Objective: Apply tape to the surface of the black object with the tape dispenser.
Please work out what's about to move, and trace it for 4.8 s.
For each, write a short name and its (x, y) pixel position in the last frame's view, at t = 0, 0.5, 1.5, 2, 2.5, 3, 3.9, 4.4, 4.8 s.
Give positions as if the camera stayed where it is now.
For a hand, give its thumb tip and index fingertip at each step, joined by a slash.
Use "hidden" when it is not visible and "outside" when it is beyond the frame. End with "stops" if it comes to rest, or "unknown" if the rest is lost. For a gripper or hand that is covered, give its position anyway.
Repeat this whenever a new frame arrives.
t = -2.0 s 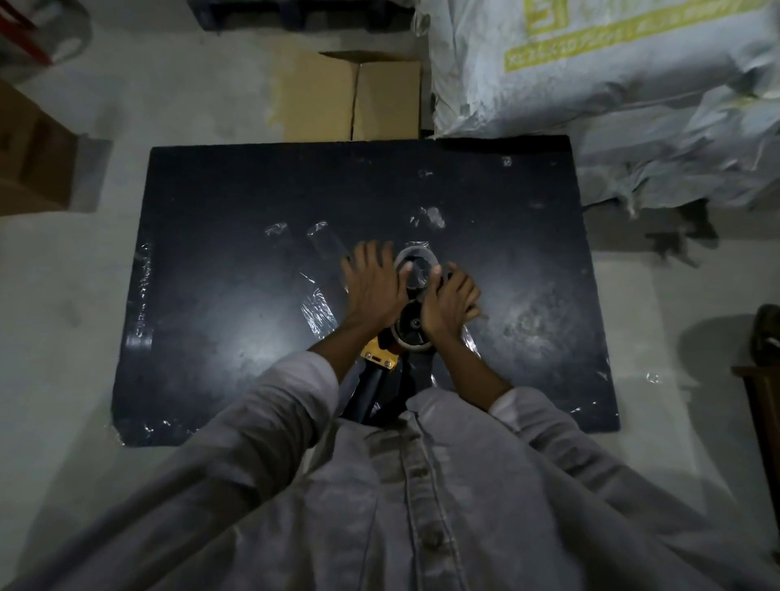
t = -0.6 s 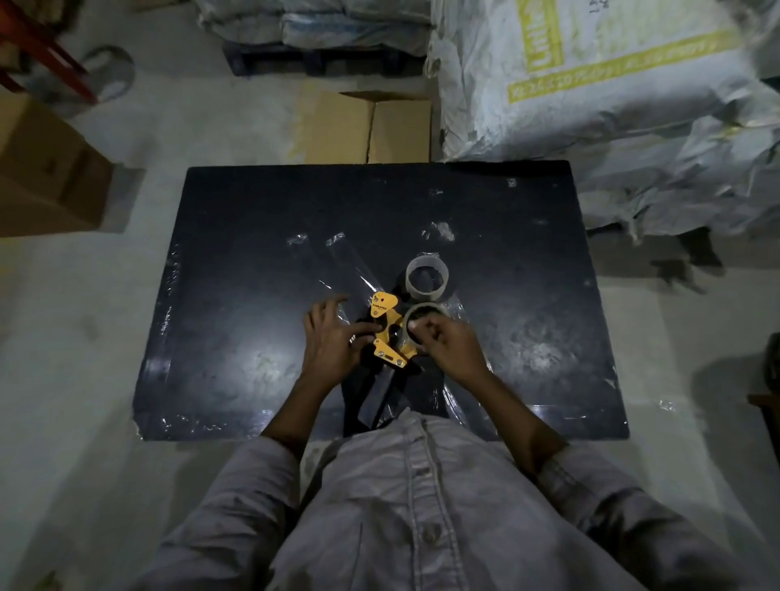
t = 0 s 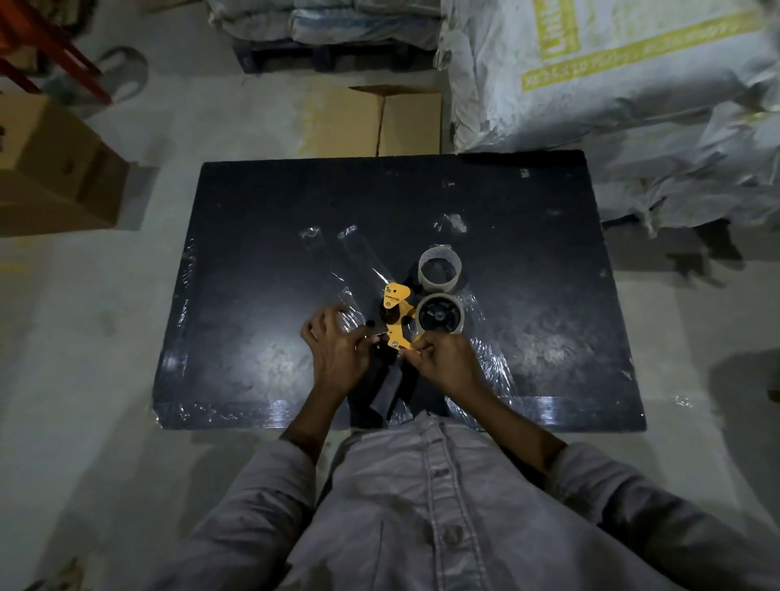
yellow and black tape dispenser: (397, 327) (399, 323) (401, 329) (394, 326) (391, 328) (387, 329) (392, 323) (390, 320) (379, 321)
roll of clear packing tape: (439, 316) (439, 316) (436, 314) (422, 303) (412, 298) (408, 297) (409, 287) (401, 283) (401, 274)
left hand: (376, 331)/(372, 327) (428, 337)/(408, 331) (405, 321)/(397, 321) (396, 318)/(390, 319) (379, 327)/(376, 323) (369, 328)/(367, 333) (335, 325)/(333, 323) (339, 323)/(337, 315) (337, 324)/(337, 313)
right hand: (405, 345)/(417, 344) (417, 360)/(426, 355) (386, 361)/(424, 361) (383, 366)/(414, 353) (395, 364)/(425, 361) (395, 366)/(424, 363) (408, 354)/(440, 358) (402, 345)/(409, 300) (388, 348)/(360, 281)

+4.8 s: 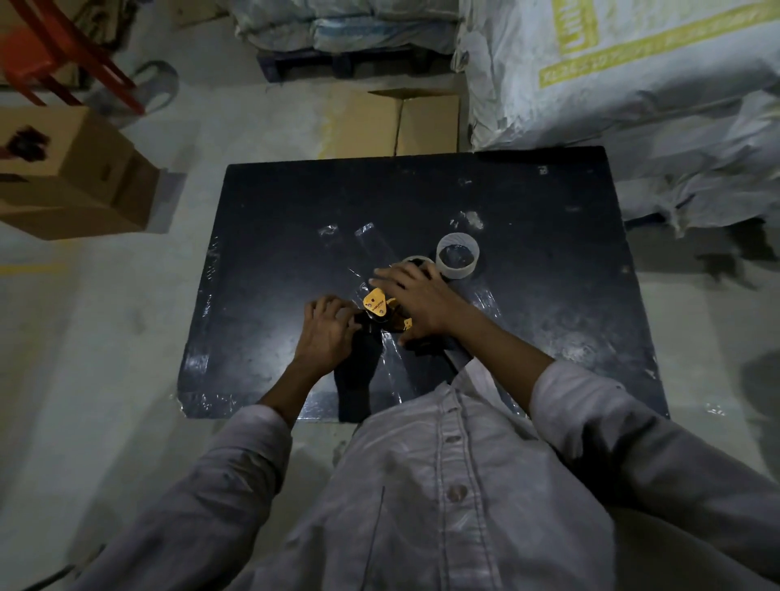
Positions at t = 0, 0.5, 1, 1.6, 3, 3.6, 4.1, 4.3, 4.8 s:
yellow and black tape dispenser: (395, 317) (394, 315) (393, 317) (394, 323) (416, 322) (413, 321) (424, 324) (428, 317) (416, 305)
roll of clear packing tape: (417, 271) (417, 269) (420, 275) (421, 283) (426, 283) (422, 276) (435, 276) (440, 269) (418, 252)
left hand: (353, 320)/(354, 309) (356, 319)/(344, 307) (351, 320)/(352, 317) (358, 324)/(352, 322) (372, 336)/(379, 346) (366, 330)/(373, 340) (356, 297)/(360, 317) (352, 311)/(359, 322) (374, 306)/(381, 310)
right hand: (403, 343)/(376, 276) (404, 338)/(373, 284) (401, 335)/(376, 286) (383, 334)/(378, 301) (447, 311)/(437, 348) (445, 307)/(435, 348) (453, 315)/(449, 359) (453, 308)/(449, 351) (435, 291)/(441, 334)

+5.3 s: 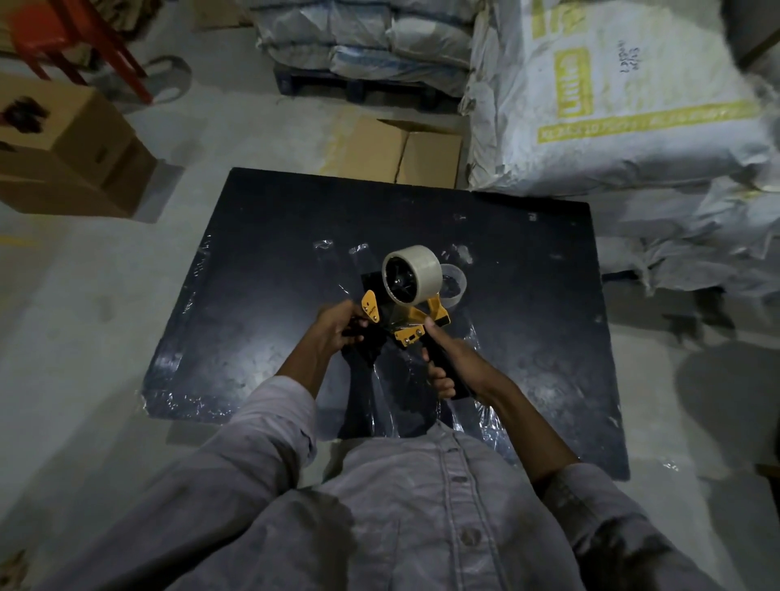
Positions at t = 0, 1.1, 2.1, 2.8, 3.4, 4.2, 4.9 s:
yellow and black tape dispenser: (407, 324) (402, 342) (427, 377) (434, 385) (455, 410) (536, 528) (528, 535)
roll of clear packing tape: (412, 274) (397, 313) (419, 353) (431, 363) (453, 384) (536, 504) (545, 508)
left hand: (363, 314)/(368, 313) (362, 308)/(349, 318) (368, 300)/(296, 295) (366, 304)/(293, 290) (388, 372)/(397, 342) (370, 393)/(387, 359) (364, 401)/(382, 366)
right hand: (426, 315)/(428, 355) (415, 346)/(426, 374) (436, 391)/(455, 415) (448, 401)/(449, 411) (475, 426)/(483, 451) (555, 562)/(562, 579) (545, 553)/outside

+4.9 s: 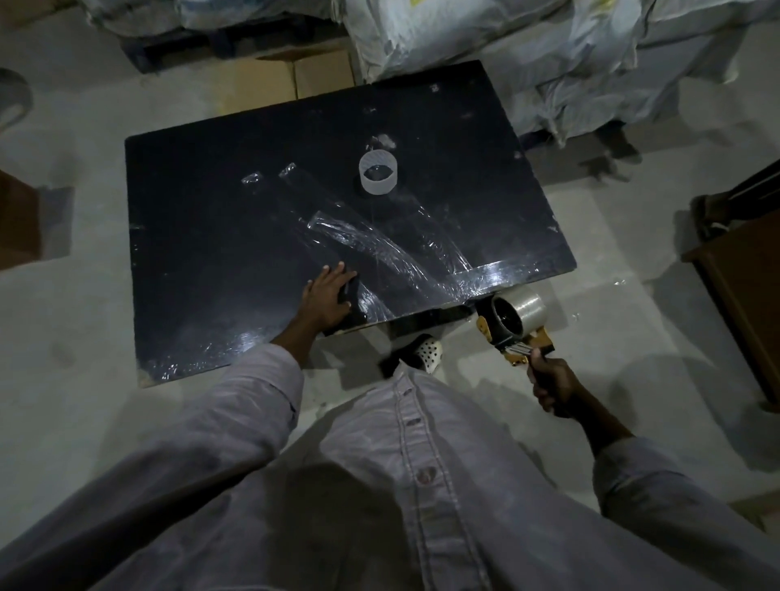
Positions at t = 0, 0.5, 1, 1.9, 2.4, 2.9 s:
yellow and black tape dispenser: (513, 339) (509, 352) (505, 367) (406, 277) (373, 253) (358, 243)
roll of clear packing tape: (519, 313) (517, 327) (515, 341) (376, 292) (352, 275) (335, 264)
left hand: (347, 302)/(351, 268) (346, 304)/(352, 270) (356, 318)/(356, 290) (316, 307)/(303, 290) (304, 278)/(289, 262) (303, 270)/(287, 256)

